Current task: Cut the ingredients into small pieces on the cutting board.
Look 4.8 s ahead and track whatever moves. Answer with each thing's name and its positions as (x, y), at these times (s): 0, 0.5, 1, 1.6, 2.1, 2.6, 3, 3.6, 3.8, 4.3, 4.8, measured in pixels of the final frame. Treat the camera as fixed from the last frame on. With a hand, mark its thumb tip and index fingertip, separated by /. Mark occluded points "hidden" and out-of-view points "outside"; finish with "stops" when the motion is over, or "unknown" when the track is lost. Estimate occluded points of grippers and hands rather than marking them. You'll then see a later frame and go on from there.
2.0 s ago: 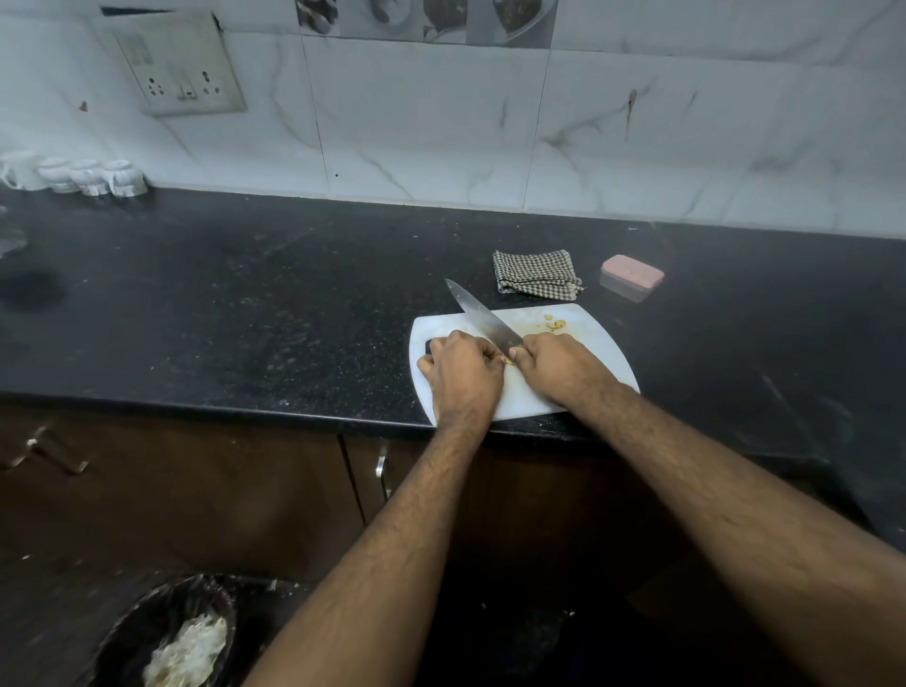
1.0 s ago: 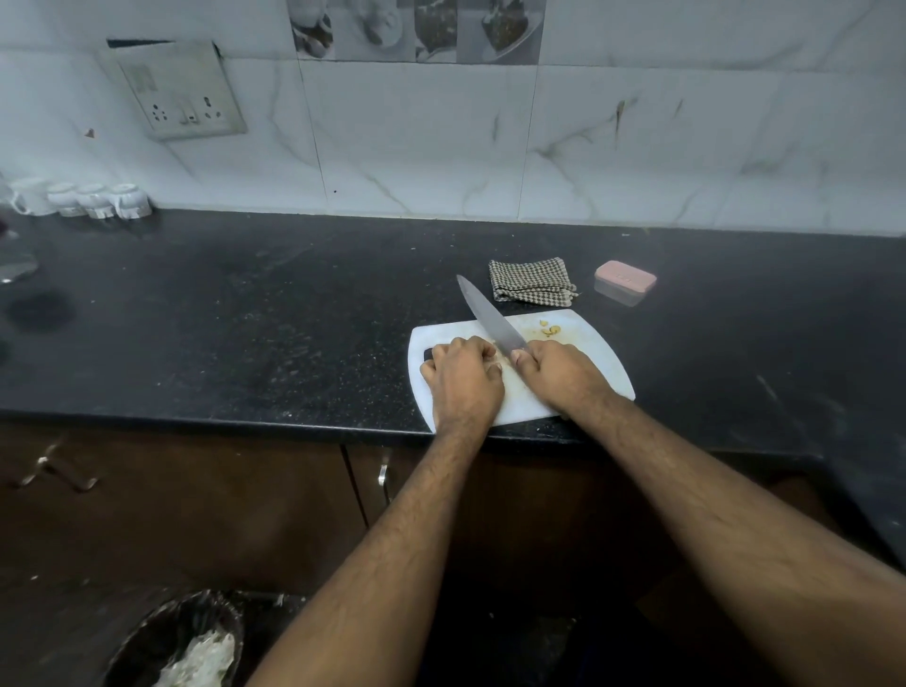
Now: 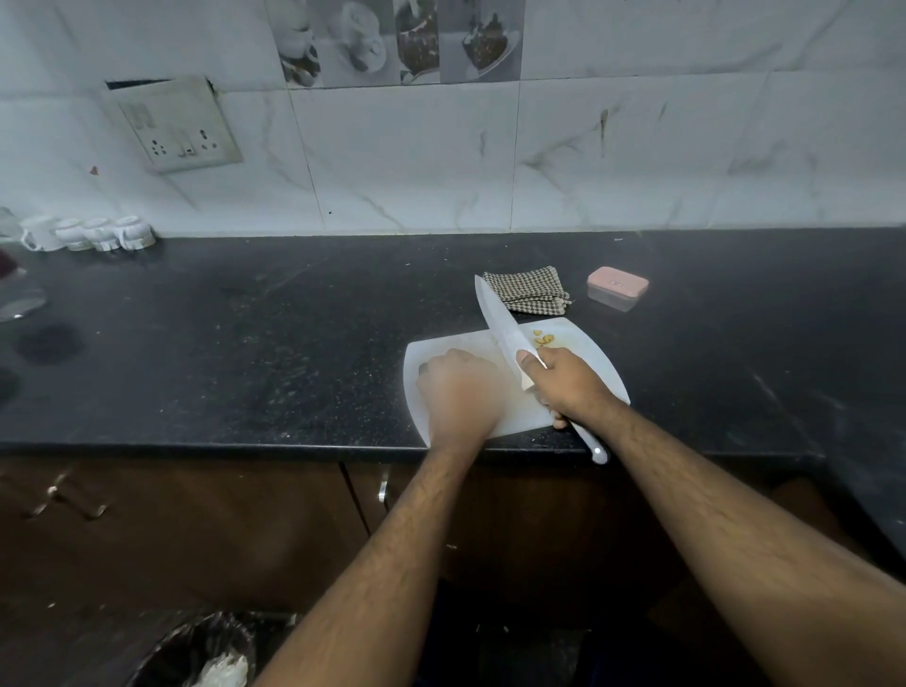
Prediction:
chef's knife with black handle: (514, 341) (514, 342) (513, 343) (513, 343) (513, 342) (513, 343) (514, 342) (518, 339) (526, 337) (542, 324) (541, 324)
small piece of ginger: hidden hidden (506, 380) (499, 383) (495, 380) (496, 378) (495, 375) (493, 375) (500, 382) (510, 383) (531, 375)
left hand: (496, 367)/(490, 365) (483, 363)/(485, 362) (501, 372)/(507, 371) (495, 375)/(500, 373) (488, 371)/(492, 375) (487, 371)/(495, 368) (491, 361)/(493, 364) (490, 361)/(490, 366) (497, 371)/(492, 371) (509, 370)/(500, 365) (522, 363)/(523, 364)
right hand: (522, 350)/(529, 372) (519, 349)/(524, 359) (519, 350)/(527, 375) (519, 349)/(526, 376) (518, 351)/(527, 378) (519, 351)/(526, 377) (519, 349)/(526, 371) (522, 347)/(525, 369) (527, 346)/(530, 355) (546, 338)/(539, 359) (541, 339)/(537, 357)

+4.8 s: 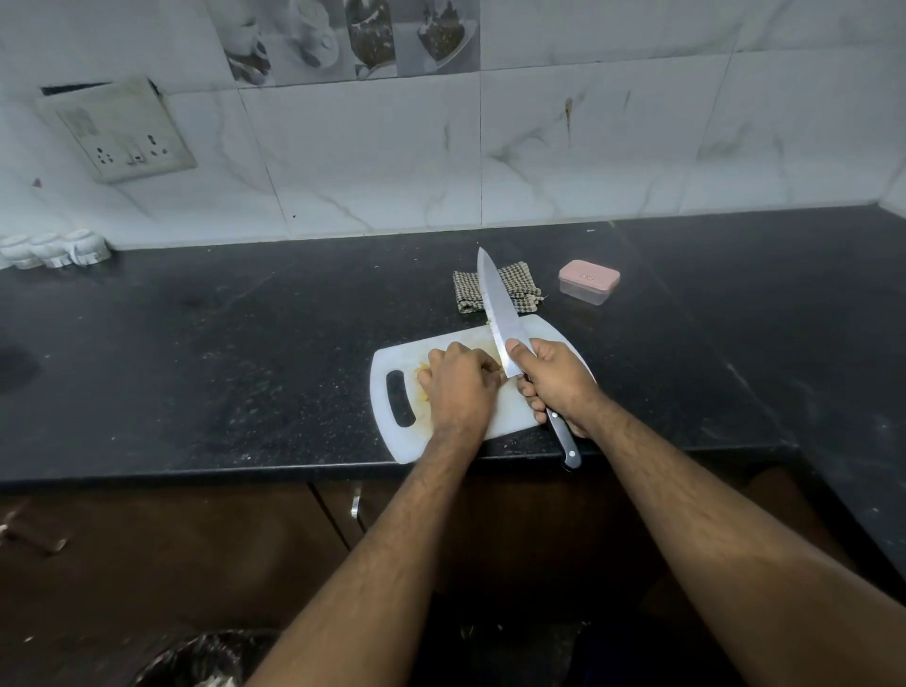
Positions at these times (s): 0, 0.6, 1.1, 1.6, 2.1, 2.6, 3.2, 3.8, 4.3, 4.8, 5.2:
chef's knife with black handle: (508, 326) (501, 336) (476, 351) (465, 351) (458, 354) (461, 354) (457, 352) (462, 348) (454, 353) (460, 349) (452, 355)
small piece of ginger: (503, 378) (476, 384) (474, 386) (472, 383) stops
left hand: (493, 366)/(493, 366) (466, 372)/(471, 375) (463, 376)/(466, 375) (462, 374)/(463, 374) (461, 374)/(462, 374) (462, 374)/(461, 376) (461, 374)/(464, 382) (458, 375)/(464, 386) (461, 371)/(463, 384) stops
right hand: (509, 341)/(506, 360) (502, 347)/(501, 356) (485, 360)/(501, 387) (479, 365)/(498, 386) (472, 367)/(489, 381) (476, 367)/(492, 383) (473, 366)/(485, 377) (477, 360)/(492, 381) (471, 365)/(487, 379) (473, 362)/(490, 382) (469, 367)/(484, 377)

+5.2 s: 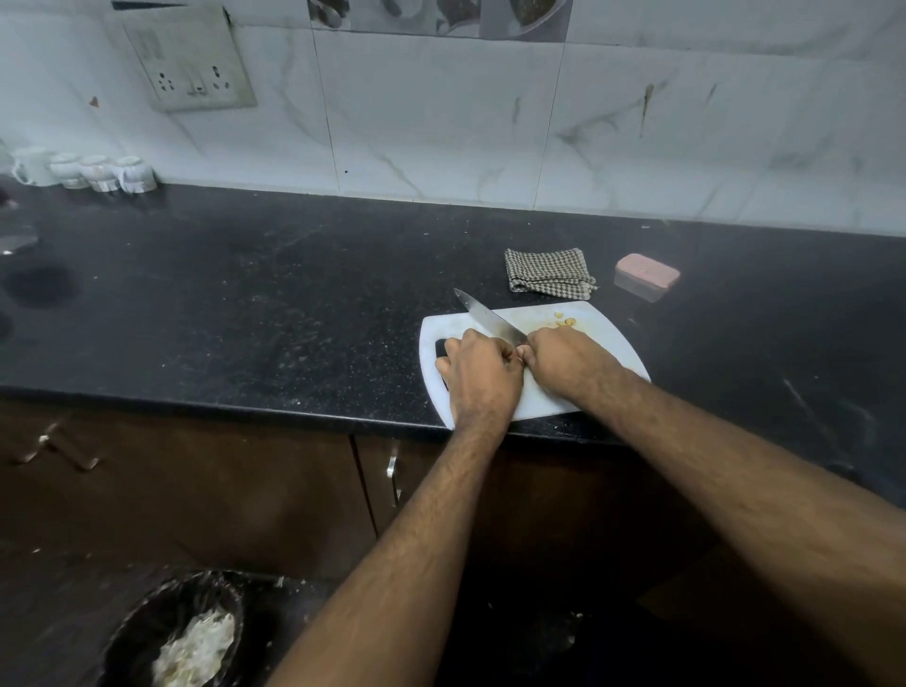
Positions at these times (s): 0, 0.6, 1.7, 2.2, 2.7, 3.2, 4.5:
chef's knife with black handle: (505, 330) (510, 325) (529, 323) (545, 319) (547, 328) (543, 328) (539, 349)
right hand: (522, 344)/(534, 357) (526, 340)/(542, 362) (541, 335)/(553, 367) (547, 329)/(546, 347) (533, 354)/(543, 360) (533, 356)/(538, 350) (567, 361)/(570, 363)

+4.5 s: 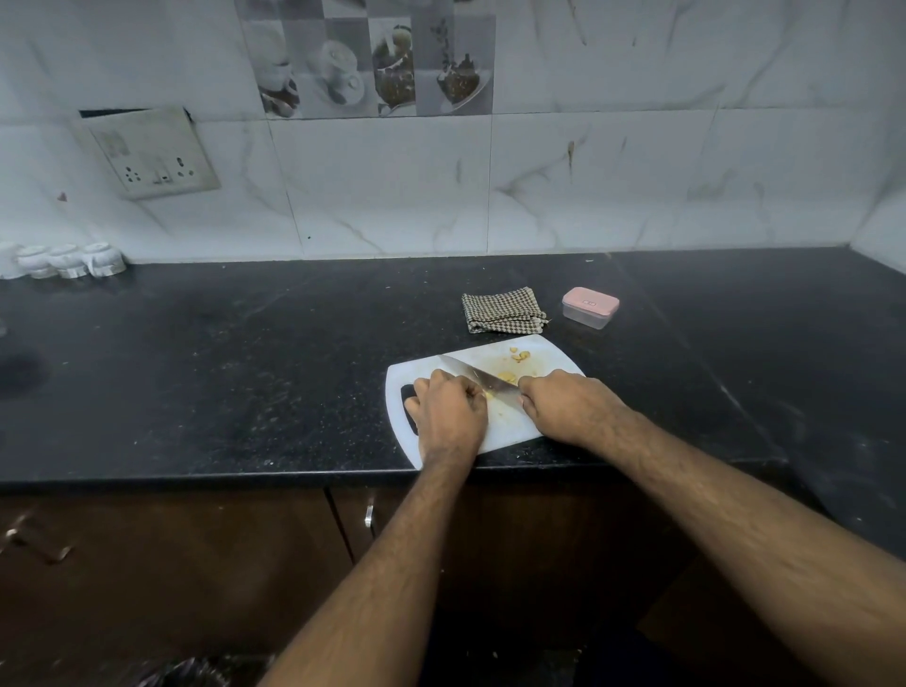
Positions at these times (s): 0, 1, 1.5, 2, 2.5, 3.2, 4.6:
right hand: (521, 394)/(526, 394) (514, 397)/(514, 398) stops

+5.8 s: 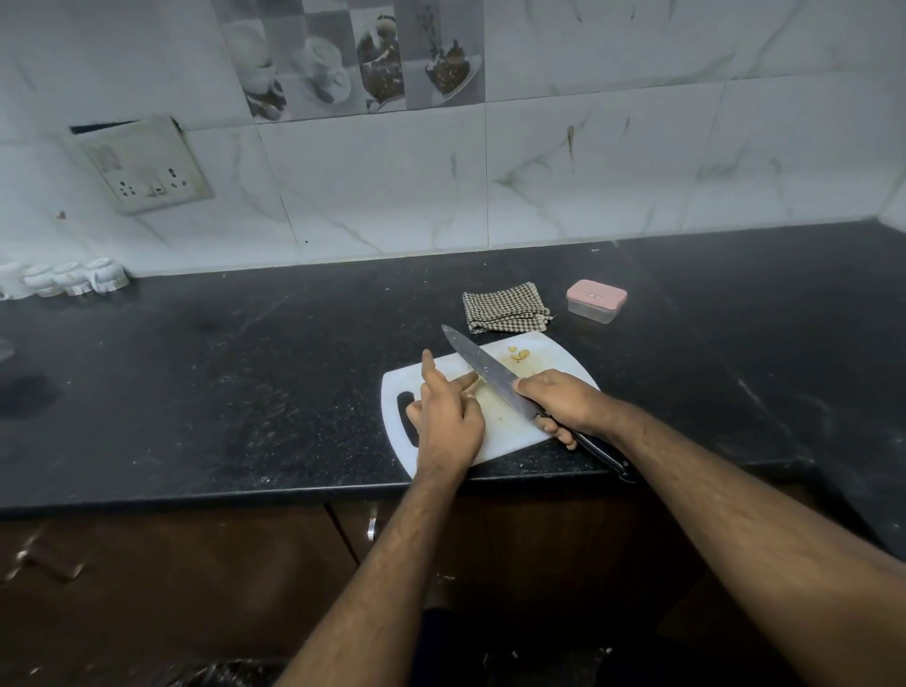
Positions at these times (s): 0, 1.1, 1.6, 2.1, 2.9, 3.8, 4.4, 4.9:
chef's knife with black handle: (505, 382) (497, 383) (492, 386) (506, 370) (523, 353) (521, 358) (510, 364) (510, 383)
left hand: (467, 398)/(424, 353) (457, 409)/(421, 361) (453, 394)/(417, 366) (503, 405)/(490, 390) (490, 374)/(482, 364) (481, 383)/(484, 379) (479, 392)/(477, 374) (472, 395)/(471, 389)
right hand: (517, 382)/(520, 409) (508, 383)/(524, 415) (504, 384)/(523, 415) (514, 370)/(525, 406) (531, 357)/(531, 389) (529, 358)/(531, 392) (507, 371)/(528, 399) (522, 394)/(530, 396)

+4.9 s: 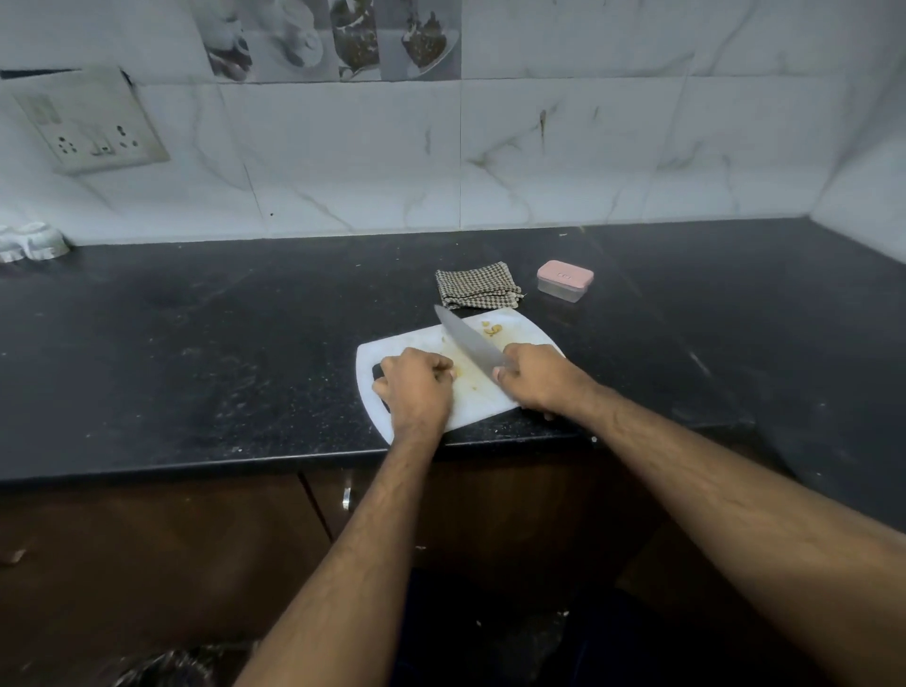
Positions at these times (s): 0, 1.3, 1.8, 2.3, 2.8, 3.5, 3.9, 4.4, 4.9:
chef's knife with black handle: (486, 354) (472, 364) (465, 363) stops
right hand: (497, 364)/(504, 367) (493, 375)/(491, 368) (494, 382)/(483, 370) (491, 379)/(486, 371) (492, 382)/(482, 372) (486, 376)/(485, 370) (488, 380)/(483, 373) (488, 382)/(480, 369) (494, 380)/(488, 372)

